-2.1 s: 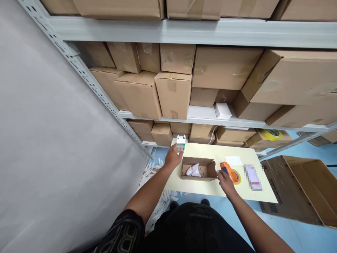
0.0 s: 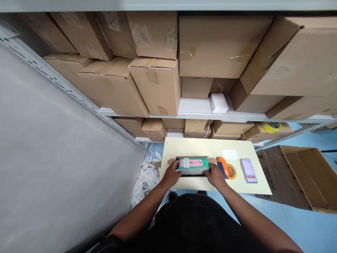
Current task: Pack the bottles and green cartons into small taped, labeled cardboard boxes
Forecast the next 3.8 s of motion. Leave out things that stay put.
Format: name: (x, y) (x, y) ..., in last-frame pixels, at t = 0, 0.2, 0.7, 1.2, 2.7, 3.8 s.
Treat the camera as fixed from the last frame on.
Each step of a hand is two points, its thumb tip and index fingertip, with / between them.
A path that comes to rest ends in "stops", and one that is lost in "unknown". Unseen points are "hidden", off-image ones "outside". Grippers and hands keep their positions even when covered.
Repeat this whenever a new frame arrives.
small brown cardboard box: (192, 174) (192, 169) (194, 170) (198, 191) outside outside
green carton with pink picture: (193, 165) (192, 168) (194, 169) (192, 182) outside outside
left hand: (181, 172)/(182, 162) (181, 170)/(180, 163) (180, 173)/(179, 165) (179, 200)/(169, 194) outside unknown
right hand: (206, 170)/(206, 166) (207, 169)/(207, 164) (205, 170)/(207, 170) (204, 170)/(207, 173) outside outside

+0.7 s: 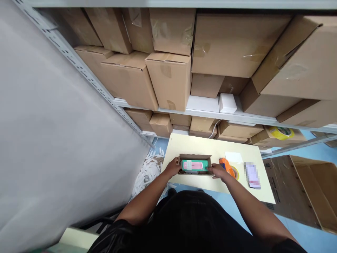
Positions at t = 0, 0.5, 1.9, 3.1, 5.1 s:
small brown cardboard box: (195, 165) (197, 184) outside outside (186, 203)
green carton with pink picture: (195, 166) (192, 177) outside outside (189, 185)
crumpled white packing paper: hidden hidden outside hidden (178, 199)
left hand: (181, 167)/(181, 160) (178, 192)/(168, 185) outside unknown
right hand: (206, 167)/(208, 169) (205, 167)/(208, 171) outside outside (200, 185)/(201, 184)

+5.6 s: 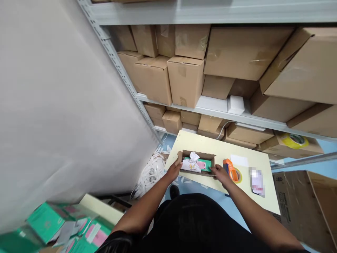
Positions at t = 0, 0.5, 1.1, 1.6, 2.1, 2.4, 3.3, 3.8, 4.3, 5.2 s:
small brown cardboard box: (197, 164) (198, 157) (200, 156) stops
green carton with pink picture: (202, 165) (203, 158) (203, 158) (203, 158) (203, 158) hidden hidden hidden hidden hidden
crumpled white packing paper: (192, 163) (197, 152) (197, 152) (197, 152) (197, 152) (197, 152) (197, 152) hidden hidden hidden
left hand: (182, 161)/(180, 156) (185, 153)/(185, 150) (188, 160)/(188, 155) (191, 147)/(194, 142) (191, 156)/(194, 151) (196, 153)/(196, 155) (197, 150)/(197, 150) (192, 158)/(197, 154) (189, 151)/(189, 146) (192, 156)/(195, 158)
right hand: (210, 167)/(213, 170) (215, 166)/(219, 164) (211, 168)/(212, 162) (209, 161)/(212, 159) (209, 161)/(214, 161) (209, 162)/(211, 162) (209, 162)/(210, 160) (209, 162)/(214, 160) (213, 159)/(214, 162) (227, 174)/(227, 175)

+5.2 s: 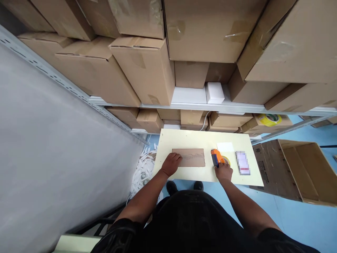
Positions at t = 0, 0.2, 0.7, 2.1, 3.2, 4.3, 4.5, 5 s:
orange and blue tape dispenser: (219, 159) (218, 159) (191, 156) (187, 157) (205, 154) (219, 162) (219, 169) (215, 160)
left hand: (179, 160)/(183, 161) (180, 162)/(183, 162) (178, 159)/(182, 158) (167, 158)/(169, 159) (179, 169)/(179, 148) unknown
right hand: (216, 166)/(217, 166) (220, 166)/(220, 167) (195, 153)/(202, 159) (187, 152)/(196, 157) (202, 149)/(211, 155) (215, 153)/(221, 159) (219, 159)/(223, 168) (213, 166)/(214, 163)

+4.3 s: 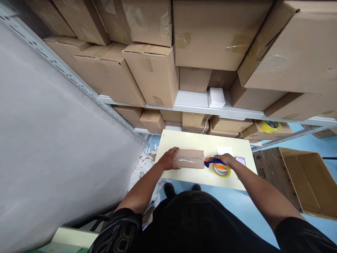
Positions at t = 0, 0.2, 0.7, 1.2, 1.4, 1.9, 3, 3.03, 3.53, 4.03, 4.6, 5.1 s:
small brown cardboard box: (188, 159) (188, 159) (188, 159) (188, 158) (189, 160) (189, 155) (189, 154) (189, 154) (189, 154) (189, 154) (184, 151) (182, 152)
orange and blue tape dispenser: (217, 165) (218, 172) (214, 163) (216, 164) (216, 164) (216, 164) (220, 174) (221, 175) (204, 183) (220, 192) (210, 187) (205, 185)
right hand: (214, 156)/(220, 162) (218, 161)/(221, 171) (212, 168)/(213, 165) (201, 167)/(199, 162) (202, 162)/(201, 163) (206, 158)/(206, 161) (222, 175)/(225, 180) (221, 175)/(225, 181) (206, 181)/(212, 192) (221, 186)/(223, 197) (214, 178)/(208, 182) (209, 177)/(203, 180)

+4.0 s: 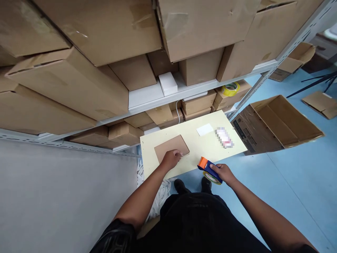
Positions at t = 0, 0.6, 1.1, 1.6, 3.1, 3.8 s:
small brown cardboard box: (171, 148) (169, 148) (168, 150) (171, 152) (180, 146) (175, 148)
orange and blue tape dispenser: (210, 170) (203, 170) (197, 170) (196, 172) hidden (197, 146)
left hand: (182, 152)/(180, 157) (193, 145)/(192, 142) (186, 145)/(187, 143) (162, 159)/(170, 147) (189, 159)/(180, 148) (180, 156)/(173, 143)
right hand: (209, 165)/(215, 173) (204, 159)/(200, 166) (199, 161)/(195, 166) (198, 162)/(193, 169) unknown

